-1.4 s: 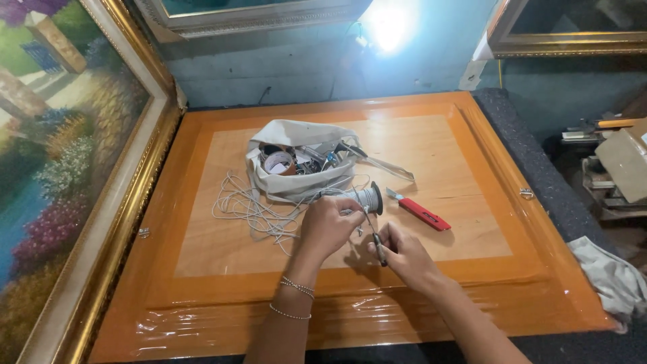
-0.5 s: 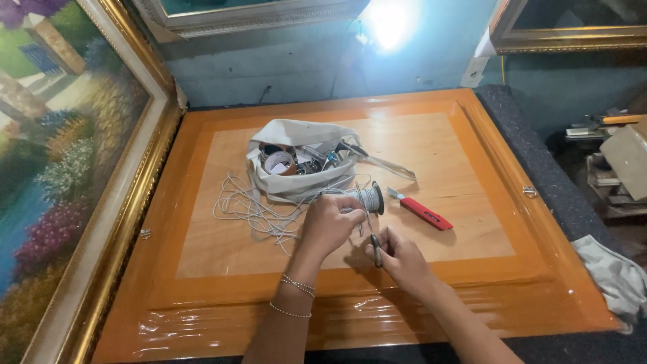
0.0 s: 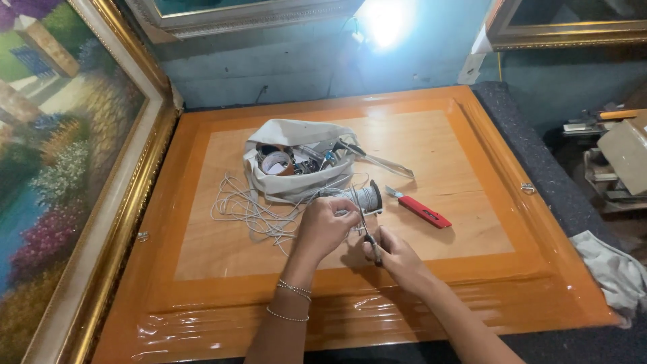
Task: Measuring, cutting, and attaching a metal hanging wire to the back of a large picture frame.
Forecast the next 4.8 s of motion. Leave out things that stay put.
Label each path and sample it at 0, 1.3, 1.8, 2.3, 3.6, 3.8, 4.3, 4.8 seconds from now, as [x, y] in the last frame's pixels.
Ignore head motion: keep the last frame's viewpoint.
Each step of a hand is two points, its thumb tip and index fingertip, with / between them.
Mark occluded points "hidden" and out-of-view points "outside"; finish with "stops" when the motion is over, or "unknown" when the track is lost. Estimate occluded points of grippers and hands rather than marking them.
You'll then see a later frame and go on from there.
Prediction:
left hand: [357, 213]/[363, 214] [362, 213]/[360, 211] [361, 214]/[358, 217] [359, 212]/[355, 220] [357, 212]/[352, 209] [353, 216]/[352, 215] [347, 218]/[346, 225] [342, 204]/[340, 205]
right hand: [359, 245]/[369, 249] [372, 243]/[379, 249] [371, 240]/[378, 244] [371, 241]/[378, 249] [362, 246]/[371, 249] [363, 245]/[368, 252] [358, 252]/[365, 255] [367, 245]/[373, 245]

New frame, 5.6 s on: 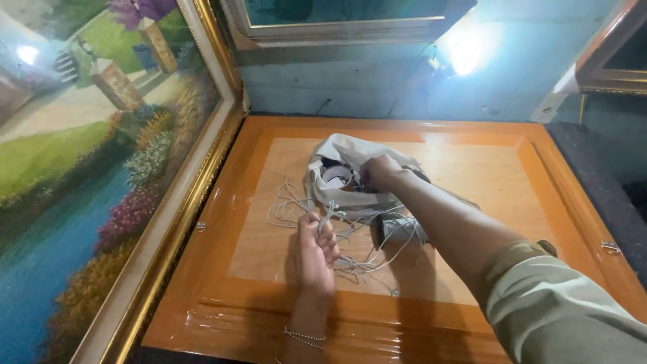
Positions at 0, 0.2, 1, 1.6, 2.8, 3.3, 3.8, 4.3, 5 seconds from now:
grey hanging wire length: [303, 215] [303, 214] [324, 232] [321, 232] [320, 232] [309, 230] [280, 221] [298, 228] [302, 224]
left hand: [318, 222]/[320, 219] [315, 218]/[317, 216] [379, 221]/[375, 213] [379, 230]/[375, 220] [367, 221]/[361, 214] [362, 241]/[355, 218] [276, 244]/[275, 242] [187, 235]/[191, 224] [188, 226]/[197, 222]
right hand: [364, 188]/[362, 180] [349, 184]/[349, 183] [444, 210]/[443, 205] [402, 234]/[401, 228] [398, 210]/[391, 205] [373, 233]/[367, 227] [283, 252]/[287, 254] [212, 238]/[220, 241] [198, 231]/[208, 231]

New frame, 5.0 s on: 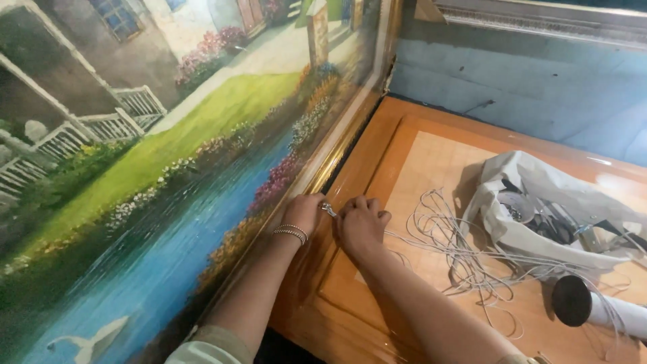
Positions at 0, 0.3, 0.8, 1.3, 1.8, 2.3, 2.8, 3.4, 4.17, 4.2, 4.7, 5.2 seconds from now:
grey hanging wire length: [455, 251] [457, 251] [458, 252] [460, 252] [459, 251] [460, 250] [437, 219] [582, 276] [627, 328] [624, 326] [600, 320] [622, 325]
left hand: [319, 206]/[326, 203] [323, 211]/[325, 206] [325, 214]/[326, 207] [330, 212]/[326, 214] [319, 206]/[331, 203] [314, 204]/[319, 206] [358, 165]/[356, 162] outside outside outside outside outside
right hand: [337, 219]/[343, 220] [334, 216]/[342, 218] [335, 211]/[349, 210] [335, 216]/[349, 212] [332, 213]/[340, 211] [330, 220]/[338, 211] [384, 223]/[386, 230] outside/[641, 269] outside outside outside outside

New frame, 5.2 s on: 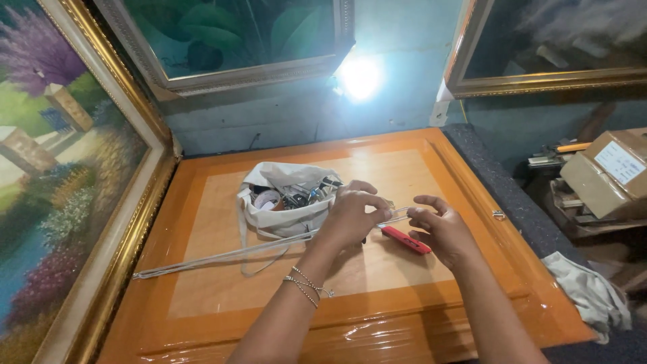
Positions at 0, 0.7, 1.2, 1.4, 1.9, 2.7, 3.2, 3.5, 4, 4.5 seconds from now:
grey hanging wire length: [288, 241] [266, 253] [271, 241] [259, 253] [300, 250] [347, 253] [373, 274] [379, 273] [375, 272] [370, 277]
left hand: [387, 215]/[388, 211] [382, 198]/[386, 203] [372, 178]/[388, 217] [307, 165]/[314, 168] [207, 191]/[214, 182] [414, 237]/[380, 236] [526, 219]/[524, 235] [539, 231]/[545, 246] [501, 217]/[502, 215] [493, 222]/[488, 224]
right hand: [413, 213]/[418, 201] [381, 214]/[376, 189] [379, 178]/[377, 161] [406, 142]/[416, 126] [457, 164]/[458, 158] [479, 176]/[463, 164] [537, 213]/[528, 191] [548, 222]/[538, 216] [523, 224]/[519, 227] [520, 222]/[517, 236]

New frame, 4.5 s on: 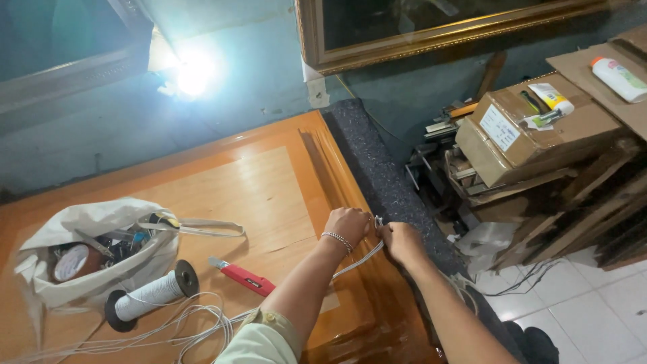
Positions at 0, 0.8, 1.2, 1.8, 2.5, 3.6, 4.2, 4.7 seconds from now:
grey hanging wire length: [207, 332] [209, 328] [209, 328] [209, 325] [252, 269] outside outside [196, 333]
left hand: [365, 224]/[363, 224] [360, 228]/[361, 206] [357, 218]/[363, 198] [356, 215]/[357, 216] [336, 221]/[319, 224] outside outside/[242, 342] [370, 224]/[383, 212]
right hand: [381, 227]/[383, 240] [376, 222]/[380, 228] [372, 216]/[374, 221] [365, 217]/[374, 216] [372, 153]/[363, 157] [300, 310]/[296, 314] [362, 286]/[350, 284] [394, 247]/[384, 250]

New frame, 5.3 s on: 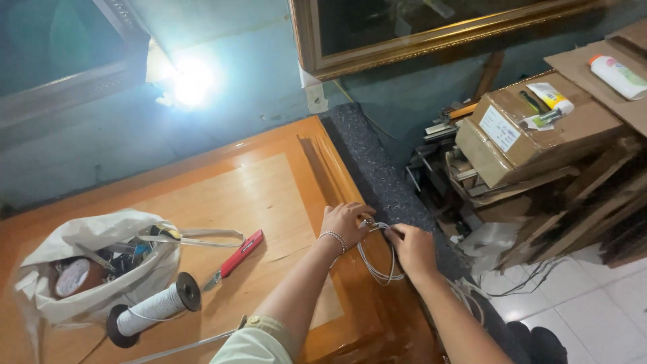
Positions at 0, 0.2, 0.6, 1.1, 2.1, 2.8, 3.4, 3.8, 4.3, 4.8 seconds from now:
grey hanging wire length: [217, 337] [211, 338] [214, 336] [228, 329] [228, 328] [201, 341] [245, 319] [236, 327] [236, 307] [203, 328]
left hand: [368, 227]/[374, 214] [374, 234]/[379, 208] [370, 224]/[370, 221] [359, 229]/[356, 220] [360, 222]/[360, 208] [355, 212]/[356, 212] [365, 255]/[364, 250] [370, 211]/[378, 218] [374, 219]/[368, 216] [286, 274]/[284, 262]
right hand: [385, 231]/[386, 230] [382, 226]/[383, 226] [373, 230]/[376, 229] [377, 232]/[379, 239] [372, 226]/[373, 231] [361, 226]/[376, 218] [381, 211]/[380, 211] [385, 224]/[384, 221] [395, 226]/[407, 210] [356, 237]/[353, 243]

